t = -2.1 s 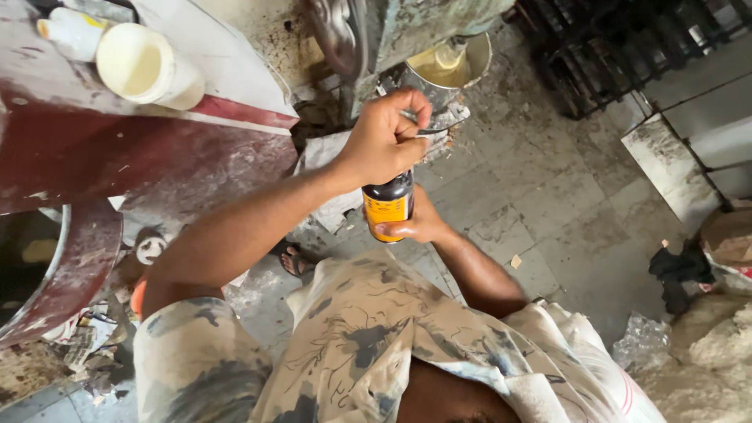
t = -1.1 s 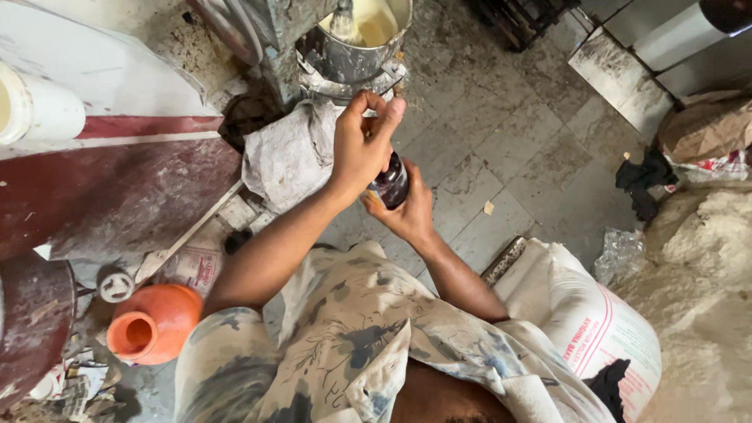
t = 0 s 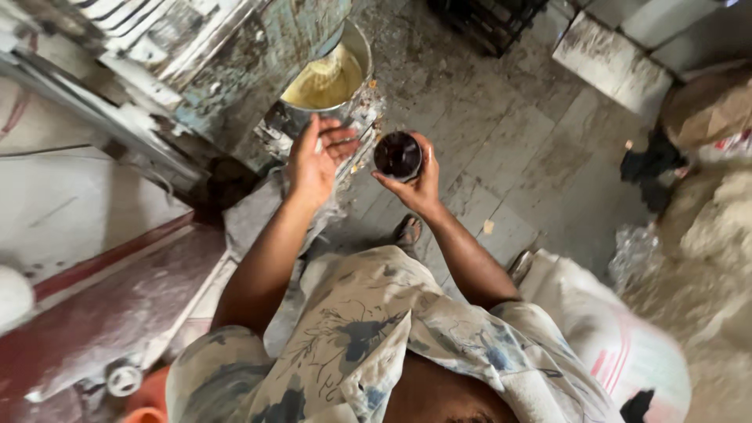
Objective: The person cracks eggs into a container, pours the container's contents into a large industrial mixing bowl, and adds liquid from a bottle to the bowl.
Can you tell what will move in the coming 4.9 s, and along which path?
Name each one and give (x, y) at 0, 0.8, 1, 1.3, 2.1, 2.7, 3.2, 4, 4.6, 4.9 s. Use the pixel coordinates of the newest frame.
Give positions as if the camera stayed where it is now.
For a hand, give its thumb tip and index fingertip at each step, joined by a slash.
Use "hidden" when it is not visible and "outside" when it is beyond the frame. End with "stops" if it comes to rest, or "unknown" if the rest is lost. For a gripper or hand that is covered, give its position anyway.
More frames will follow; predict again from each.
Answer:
brown bottle with yellow label: (397, 156) (430, 14) (416, 6) outside outside outside outside outside (445, 72) (426, 158)
small white bottle cap: (318, 146) hidden hidden hidden (415, 76) (413, 72) (414, 65) (416, 52) (432, 71) (422, 179)
left hand: (309, 122)/(332, 127) (324, 95)/(338, 98) (323, 78)/(338, 79) (344, 71)/(358, 71) (395, 75)/(409, 65) (396, 66)/(408, 62) (399, 69)/(396, 67) (422, 46)/(411, 43) (441, 64)/(426, 66) (427, 171)/(411, 172)
right hand: (375, 175)/(407, 136) (435, 39)/outside (430, 28)/outside (424, 10)/outside outside outside outside outside (463, 86)/(425, 55) (449, 168)/(402, 148)

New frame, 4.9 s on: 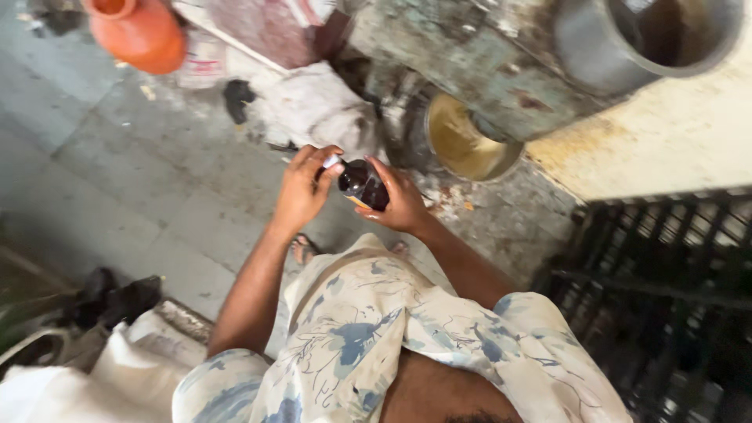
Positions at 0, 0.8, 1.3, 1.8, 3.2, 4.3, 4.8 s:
brown bottle with yellow label: (363, 184) (166, 96) outside outside outside hidden hidden
small white bottle cap: (331, 161) outside outside hidden outside hidden hidden
left hand: (340, 165)/(339, 150) (92, 16)/(124, 19) outside outside outside outside outside
right hand: (357, 213)/(370, 156) (163, 109)/(149, 68) outside outside outside unknown

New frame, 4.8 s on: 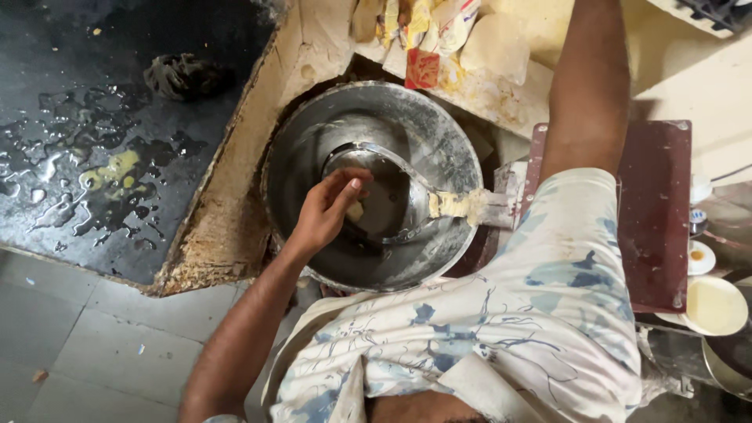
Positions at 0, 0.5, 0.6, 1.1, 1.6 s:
left hand: (355, 183)/(367, 176) (312, 193)/(321, 184) (298, 205)/(308, 195) (184, 297)/(188, 281) outside

